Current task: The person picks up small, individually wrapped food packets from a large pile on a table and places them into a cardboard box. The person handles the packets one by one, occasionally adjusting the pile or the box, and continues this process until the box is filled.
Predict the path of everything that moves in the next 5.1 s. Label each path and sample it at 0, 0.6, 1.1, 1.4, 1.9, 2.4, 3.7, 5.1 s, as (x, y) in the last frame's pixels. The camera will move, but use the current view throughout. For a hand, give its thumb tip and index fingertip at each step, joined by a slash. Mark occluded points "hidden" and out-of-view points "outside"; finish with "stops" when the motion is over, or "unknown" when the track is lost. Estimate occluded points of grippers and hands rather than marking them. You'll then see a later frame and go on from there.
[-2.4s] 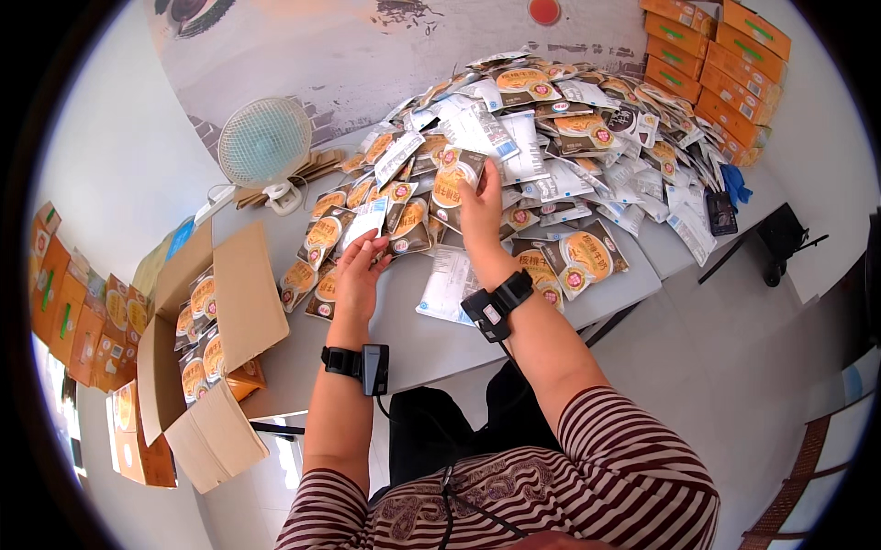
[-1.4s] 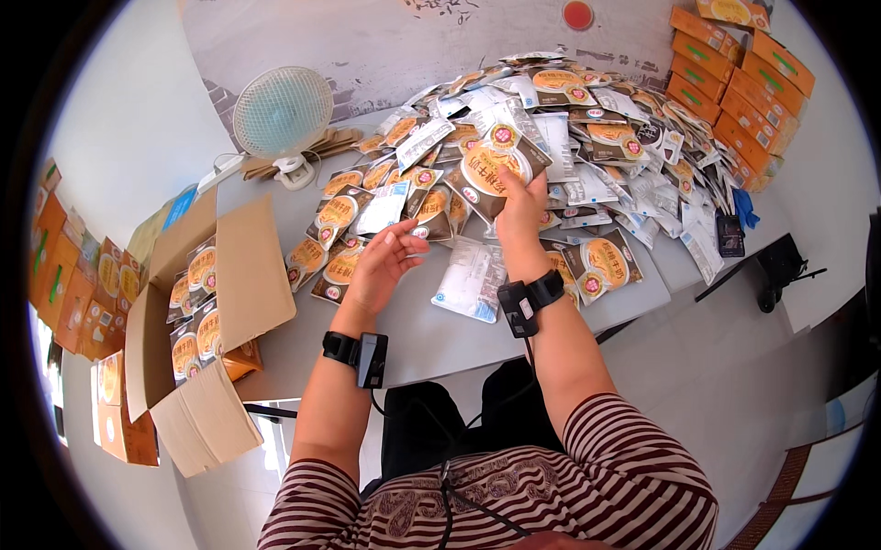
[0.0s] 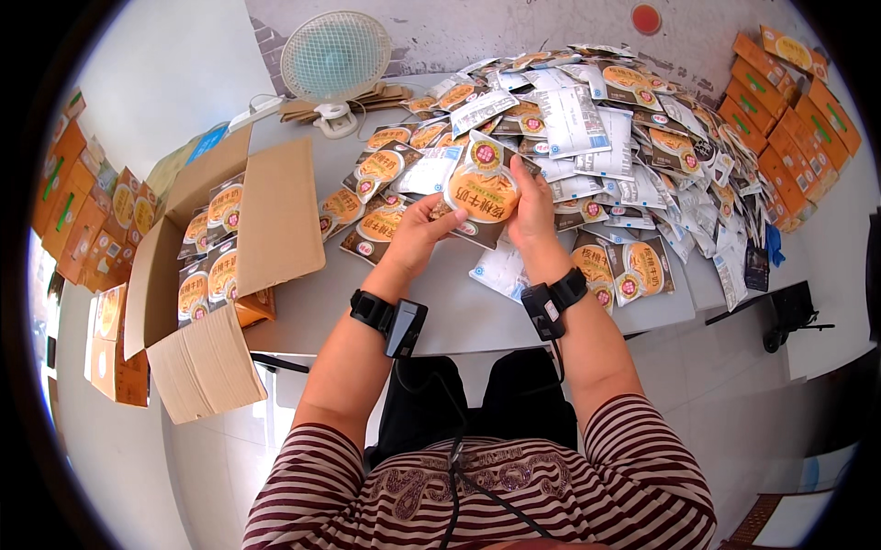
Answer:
brown and orange walnut milk packet: (483, 190) (465, 184) (501, 187) (508, 184) (319, 105) (167, 224) hidden (191, 228)
brown and orange walnut milk packet: (573, 121) (573, 121) (573, 121) (573, 121) (573, 121) (573, 121) (568, 122) (470, 171)
left hand: (461, 212)/(467, 201) (414, 180)/(441, 187) (446, 186)/(478, 196) (495, 213)/(492, 194) (317, 118)/(321, 111) (168, 226)/(167, 224) (259, 125)/(258, 108) (403, 174)/(457, 181)
right hand: (519, 157)/(510, 153) (522, 159)/(502, 155) (541, 153)/(510, 159) (546, 152)/(514, 161) (549, 153)/(508, 152) (541, 156)/(503, 159) (581, 151)/(604, 136) (503, 183)/(488, 155)

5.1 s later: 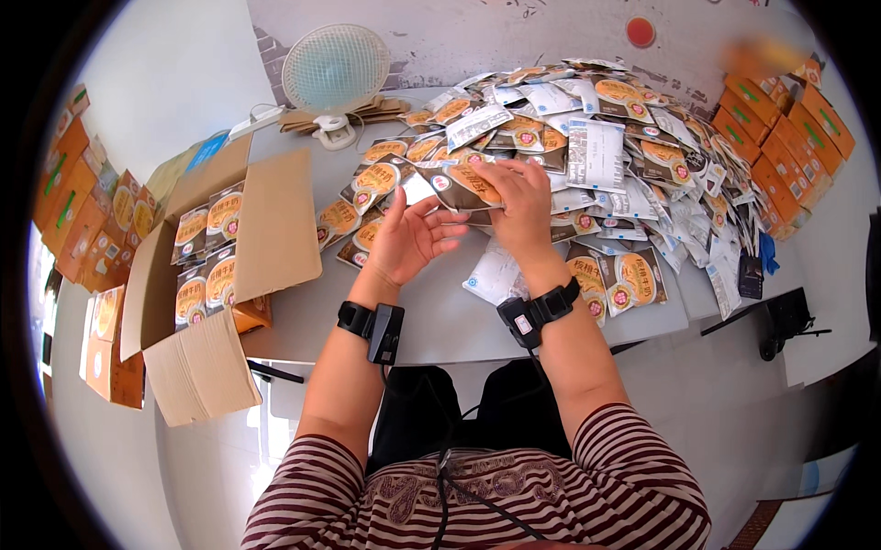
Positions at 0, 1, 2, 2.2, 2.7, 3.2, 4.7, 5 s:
brown and orange walnut milk packet: (465, 184) (423, 198) (427, 223) (428, 220) (451, 192) (394, 188) (221, 268) (215, 267)
left hand: (400, 186)/(453, 194) (423, 200)/(435, 188) (387, 187)/(411, 193) (379, 188)/(404, 187) (453, 204)/(434, 185) (393, 190)/(387, 168) (222, 272)/(219, 278) (222, 275)/(218, 283)
right hand: (498, 196)/(483, 168) (468, 194)/(466, 201) (441, 223)/(441, 207) (442, 222)/(439, 207) (471, 194)/(466, 197) (497, 177)/(460, 187) (486, 182)/(451, 196) (484, 182)/(446, 198)

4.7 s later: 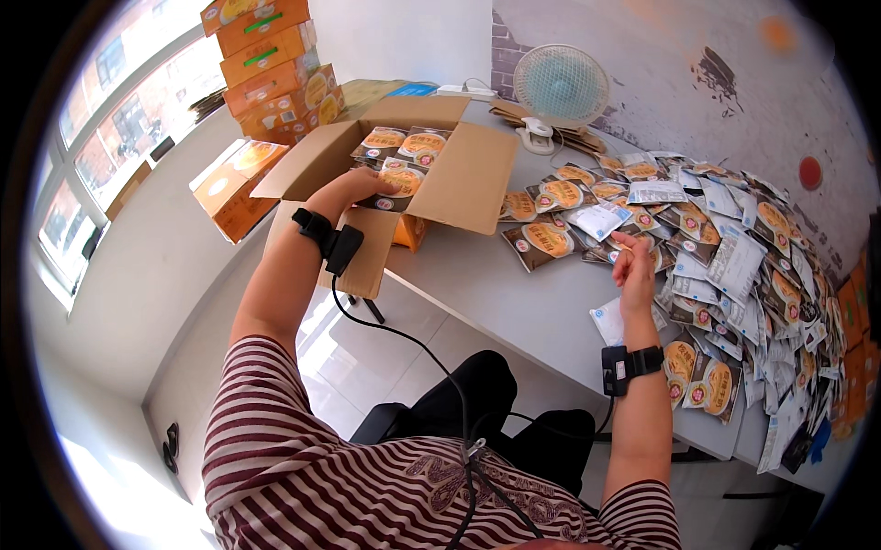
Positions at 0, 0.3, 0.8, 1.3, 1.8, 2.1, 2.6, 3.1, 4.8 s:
dark brown and white chocolate milk packet: (599, 220) (599, 220) (599, 220) (604, 219) (610, 211) (608, 192) (600, 238) (609, 269) (635, 233)
left hand: (394, 188)/(387, 191) (394, 189)/(385, 194) (475, 178)/(471, 148) (588, 235)/(598, 203) (595, 234)/(609, 214) (588, 208)/(596, 195) (585, 189)/(598, 192) (610, 224)/(618, 232) (600, 203)/(618, 216)
right hand: (648, 239)/(614, 237) (646, 239)/(610, 236) (647, 240)/(611, 236) (650, 240)/(612, 236) (648, 242)/(610, 239) (649, 242)/(611, 239) (663, 243)/(641, 235) (652, 241)/(640, 253) (685, 253)/(658, 241)

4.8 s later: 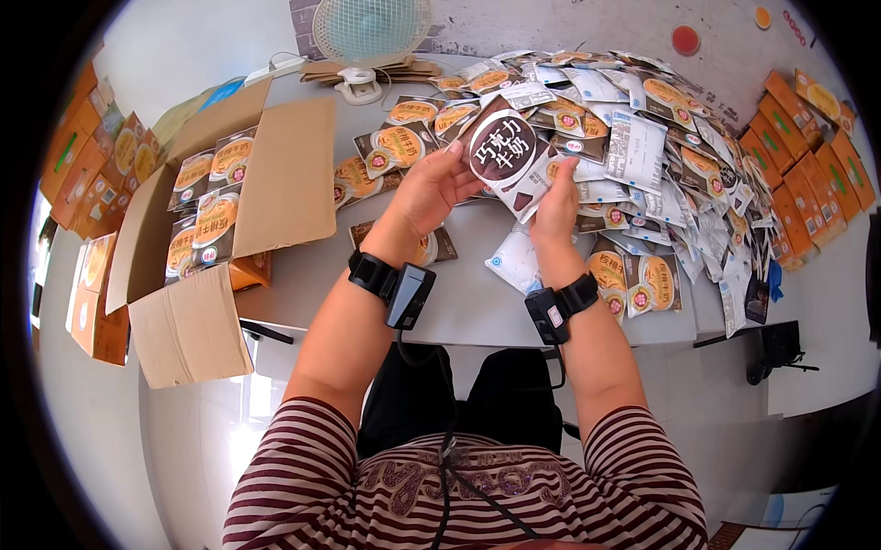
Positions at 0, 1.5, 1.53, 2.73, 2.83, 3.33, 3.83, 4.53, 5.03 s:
dark brown and white chocolate milk packet: (508, 157) (398, 135) (356, 133) (196, 221) (180, 235) (180, 235) (180, 235) (180, 235) hidden
cardboard box with orange and green soccer print: (209, 217) (209, 217) (209, 217) (209, 217) (209, 217) (203, 222) (209, 241) (213, 240) (205, 227)
left hand: (452, 138)/(479, 142) (357, 137)/(364, 116) (329, 136)/(338, 114) (186, 245)/(166, 223) (245, 279)/(213, 230) (217, 300)/(217, 264) (159, 347)/(154, 323) (182, 332)/(122, 333) (151, 315)/(127, 301)
right hand: (575, 158)/(536, 153) (537, 156)/(491, 156) (538, 157)/(491, 157) (532, 159)/(484, 161) (533, 161)/(485, 163) unknown

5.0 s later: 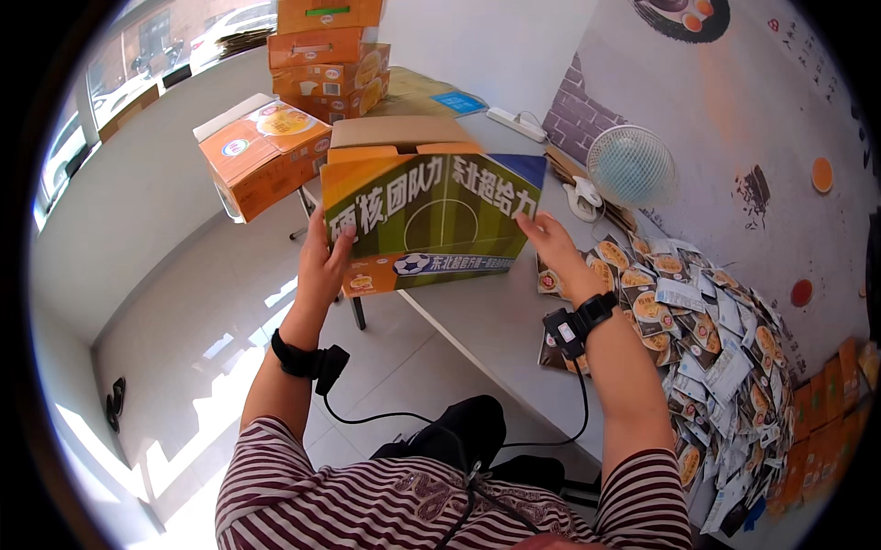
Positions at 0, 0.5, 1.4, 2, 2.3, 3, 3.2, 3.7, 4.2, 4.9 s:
cardboard box with orange and green soccer print: (424, 209) (404, 213) (420, 199) (420, 199) (420, 199) (411, 204) (417, 204) (425, 219) (418, 228) (420, 229)
left hand: (350, 234)/(330, 199) (318, 203)/(329, 192) (538, 321)/(536, 305) (524, 301)/(513, 278) (366, 239)/(353, 215) (337, 202)/(339, 167) (334, 140)/(340, 156) (357, 203)/(326, 167) (352, 209)/(368, 226) (347, 220)/(360, 237)
right hand: (520, 217)/(522, 227) (538, 211)/(535, 198) (664, 202)/(649, 204) (690, 215)/(679, 218) (661, 191)/(653, 194) (481, 225)/(493, 219) (489, 233)/(500, 227) (508, 216)/(499, 224) (487, 207)/(479, 220) (489, 199)/(484, 201)

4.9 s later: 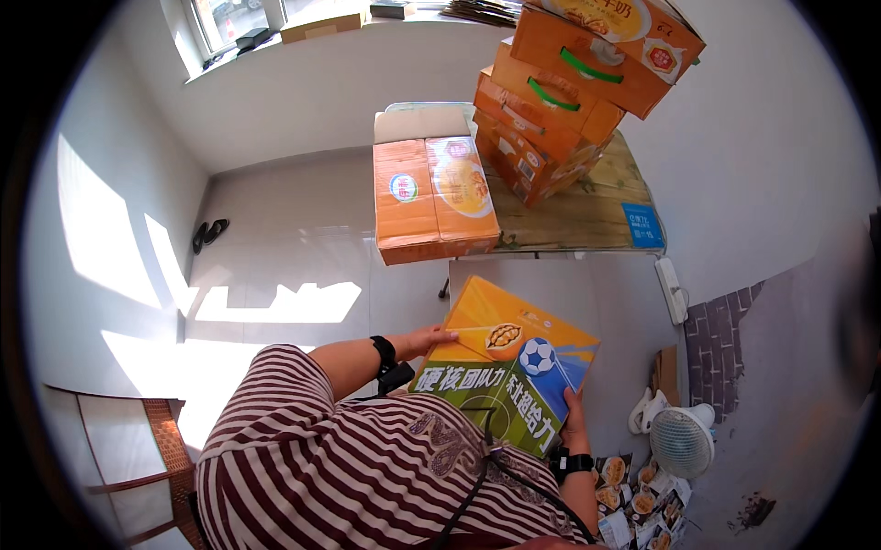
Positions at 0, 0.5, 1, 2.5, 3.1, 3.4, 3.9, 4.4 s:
cardboard box with orange and green soccer print: (507, 368) (510, 370) (511, 367) (194, 323) (140, 370) (139, 402) (141, 482) outside
orange walnut milk carton with open flap: (434, 192) (438, 189) (418, 177) stops
left hand: (458, 335)/(466, 336) (385, 231)/(391, 242) (436, 309)/(428, 315) (174, 363)/(184, 352) (142, 409)/(147, 403) (144, 435)/(150, 429) (156, 509)/(161, 504) outside
right hand: (567, 389)/(571, 375) (568, 395)/(559, 391) (569, 393)/(557, 390) (215, 274)/(222, 274) (133, 315)/(139, 325) (124, 350)/(133, 360) (115, 436)/(125, 442) (158, 549)/outside

